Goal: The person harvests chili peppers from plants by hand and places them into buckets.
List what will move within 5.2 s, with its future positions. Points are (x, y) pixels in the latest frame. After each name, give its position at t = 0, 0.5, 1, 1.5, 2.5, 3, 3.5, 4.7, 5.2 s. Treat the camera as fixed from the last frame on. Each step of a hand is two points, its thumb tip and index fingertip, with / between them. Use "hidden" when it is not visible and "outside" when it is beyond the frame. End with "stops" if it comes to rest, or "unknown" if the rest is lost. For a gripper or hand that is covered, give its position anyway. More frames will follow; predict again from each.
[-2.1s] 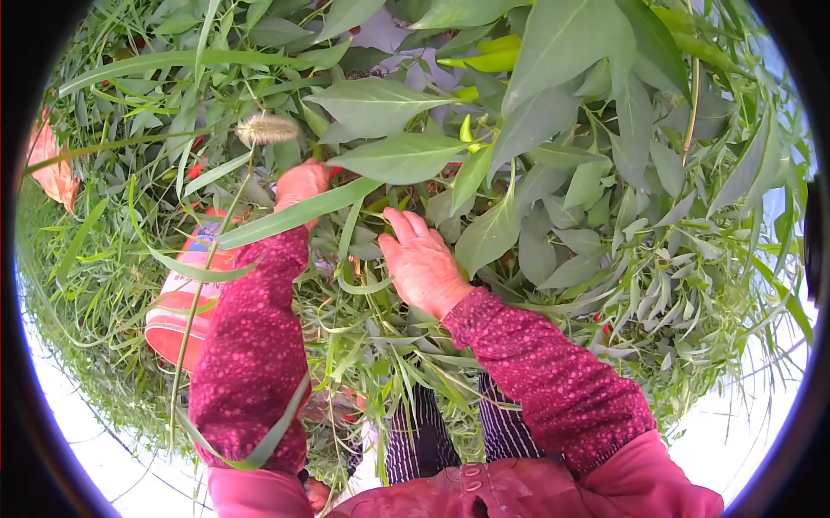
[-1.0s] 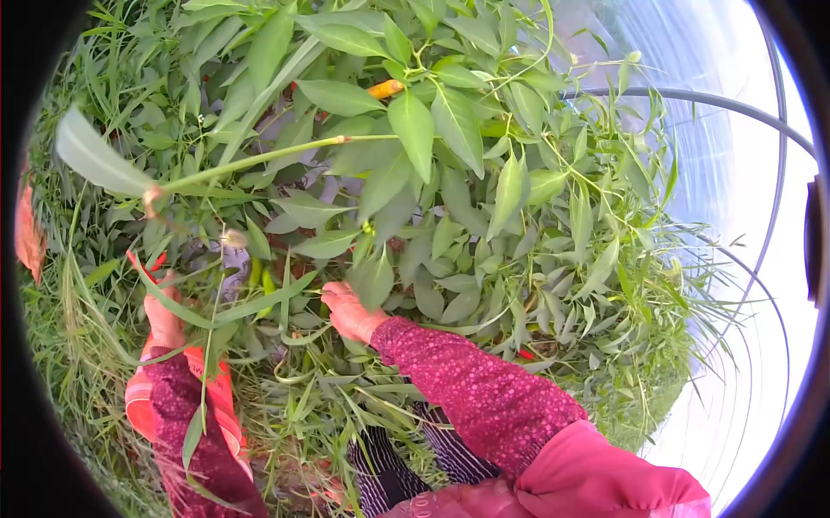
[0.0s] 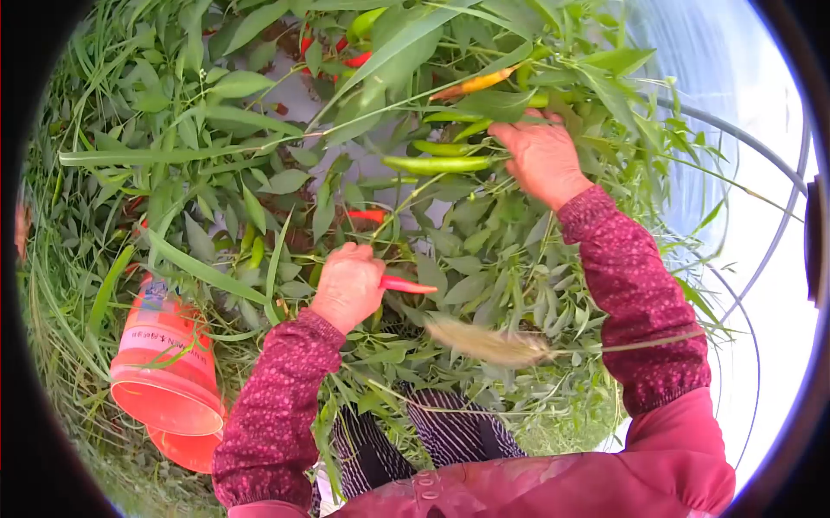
small handful of red chili peppers: (402, 285) (363, 196) (332, 202) (371, 227) hidden hidden hidden hidden hidden
left hand: (375, 284)/(374, 275) (369, 218)/(367, 218) (360, 208)/(358, 200) (391, 226)/(383, 211) (172, 409)/(169, 411) (483, 58)/(474, 42) (494, 185)/(498, 156) (351, 249)/(355, 207) (580, 111)/(575, 103)
right hand: (513, 162)/(496, 128) (522, 188)/(502, 152) (506, 206)/(505, 157) (496, 209)/(492, 162) (481, 195)/(485, 149) (487, 199)/(485, 169) (497, 249)/(502, 206) (525, 214)/(525, 190) (525, 220)/(526, 200)

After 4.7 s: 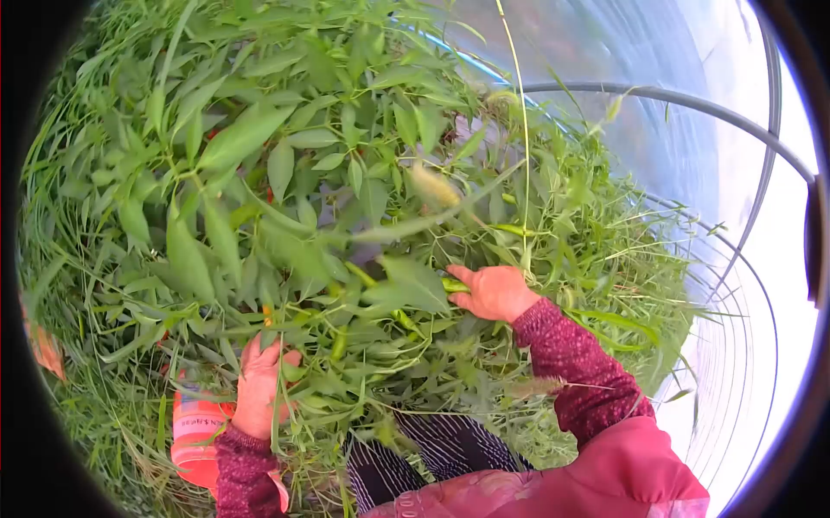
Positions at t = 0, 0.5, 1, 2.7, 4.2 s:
left hand: (307, 384)/(300, 356) (448, 267)/(447, 248) (455, 249)/(449, 238) (429, 281)/(430, 259) (382, 183)/(385, 180)
right hand: (455, 299)/(456, 268) (456, 304)/(459, 275) (453, 327)/(450, 298) (430, 196)/(430, 197) (414, 192)/(413, 186)

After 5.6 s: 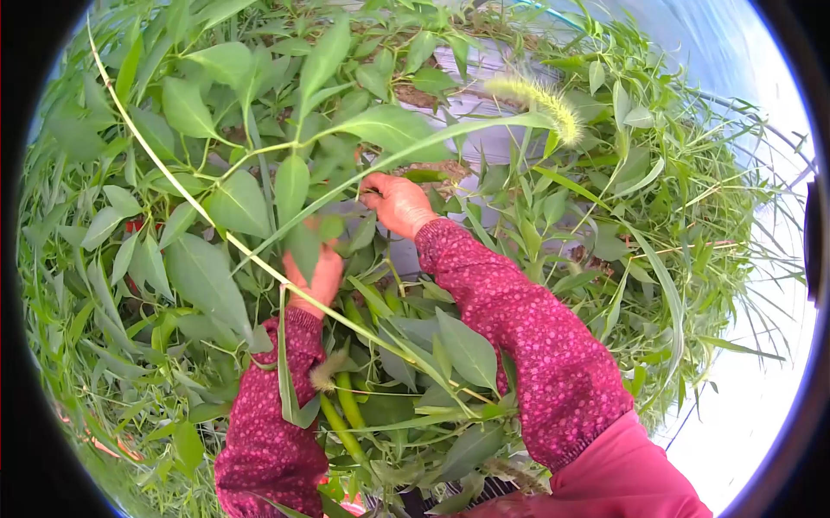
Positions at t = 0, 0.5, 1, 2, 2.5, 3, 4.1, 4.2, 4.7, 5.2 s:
handful of long red chili peppers: hidden hidden (301, 232) (246, 426) (185, 428) (238, 357) (215, 385) (218, 370) (226, 353) (237, 333)
left hand: (320, 240)/(315, 227) (312, 197)/(313, 195) (274, 223)/(269, 213) (212, 409)/(220, 409) (163, 415)/(172, 416) (197, 313)/(197, 301) (225, 369)/(217, 365) (233, 353)/(226, 349) (219, 254)/(219, 250) (197, 296)/(202, 291)
right hand: (365, 197)/(364, 185) (371, 202)/(364, 184) (368, 188)/(360, 173) (137, 365)/(131, 354) (218, 308)/(202, 317) (221, 315)/(192, 311) (238, 320)/(196, 320) (233, 321)/(192, 327) (250, 315)/(208, 305) (257, 312)/(214, 309)

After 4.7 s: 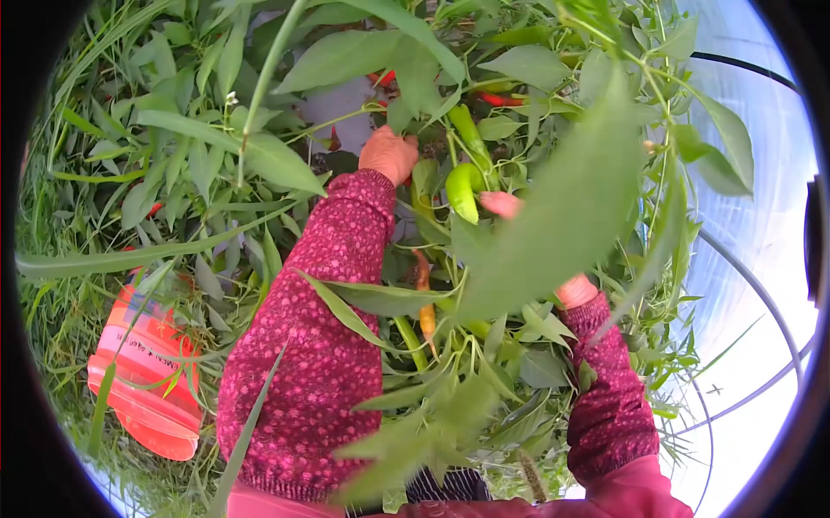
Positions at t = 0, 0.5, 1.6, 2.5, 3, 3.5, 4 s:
handful of long red chili peppers: (357, 219) (399, 218) (365, 172) (204, 306) (116, 438) hidden hidden
left hand: (412, 139)/(403, 132) (413, 154)/(401, 151) (338, 138)/(336, 137) (166, 259)/(172, 235) (123, 437)/(109, 421) (218, 306)/(221, 290) (364, 98)/(362, 84)
right hand: (506, 241)/(490, 199) (510, 244)/(495, 208) (507, 242)/(495, 205) (358, 226)/(276, 109) (133, 434)/(117, 413) (336, 160)/(333, 155) (393, 150)/(384, 141)

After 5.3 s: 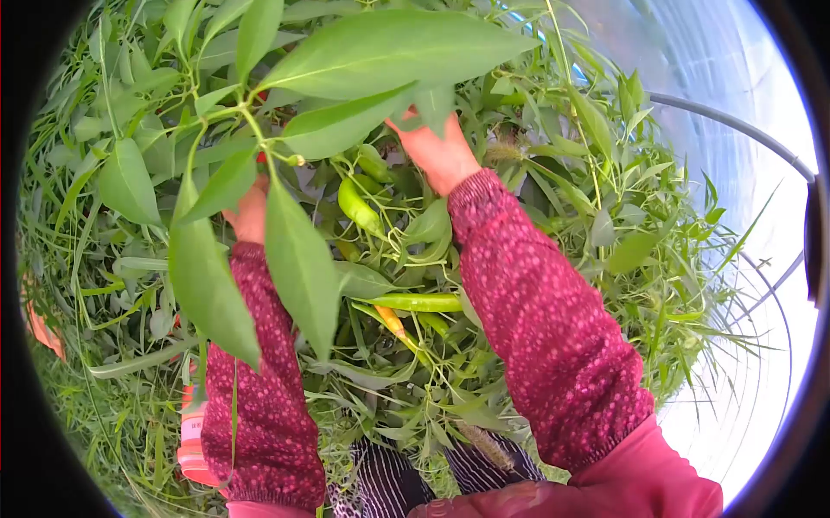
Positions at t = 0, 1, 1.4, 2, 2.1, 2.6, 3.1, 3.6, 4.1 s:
bunch of red chili peppers with green stems: hidden (352, 206) (364, 190) (363, 218) (364, 224) (358, 222) (401, 188) (420, 169) (412, 193)
left hand: (256, 182)/(249, 171) (284, 122)/(276, 116) (243, 123)/(247, 131) (300, 43)/(292, 40) (299, 56)/(291, 52) (294, 66)/(283, 60) (298, 21)/(278, 34) (396, 153)/(391, 141) (328, 90)/(328, 83)
right hand: (391, 108)/(390, 105) (354, 223)/(341, 198) (353, 214)/(347, 186) (353, 238)/(356, 222) (356, 241)/(359, 223) (351, 237)/(347, 224) (444, 154)/(410, 148) (392, 192)/(384, 141) (396, 206)/(383, 185)

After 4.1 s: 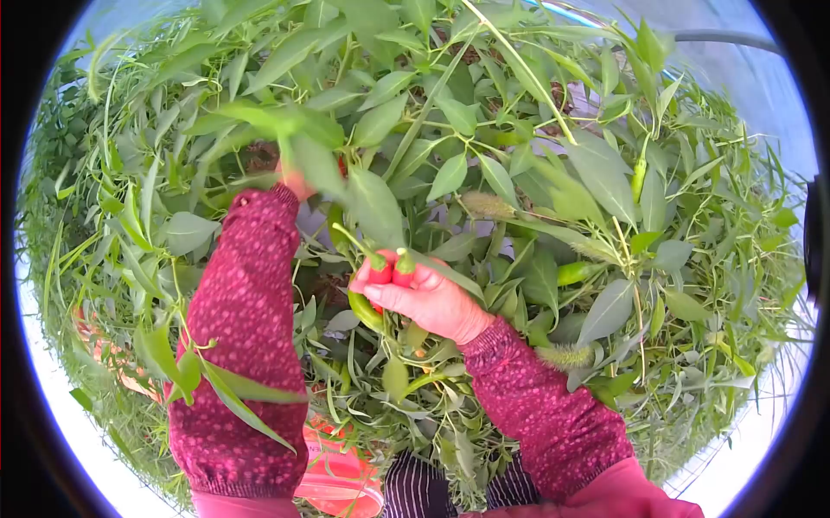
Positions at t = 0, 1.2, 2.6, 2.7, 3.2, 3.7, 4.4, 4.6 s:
orange bucket with printed label: (335, 466) (335, 466) (335, 466) (335, 466) (335, 466) (335, 466) (335, 466) (274, 427)
bunch of red chili peppers with green stems: (389, 272) (448, 255) (435, 288) (426, 289) (417, 300) (348, 359) (307, 407) (304, 411)
left hand: (326, 160)/(326, 151) (274, 325)/(258, 306) (355, 357)/(350, 352) (400, 343)/(396, 337) (462, 348)/(455, 340) (329, 422)/(325, 414) (347, 432)/(347, 430) (343, 427)/(342, 424)
right hand: (373, 289)/(360, 272) (401, 274)/(385, 263) (388, 340)/(378, 314) (381, 345)/(371, 319) (376, 360)/(366, 334) (319, 407)/(302, 385) (280, 372)/(272, 368) (284, 296)/(272, 291)

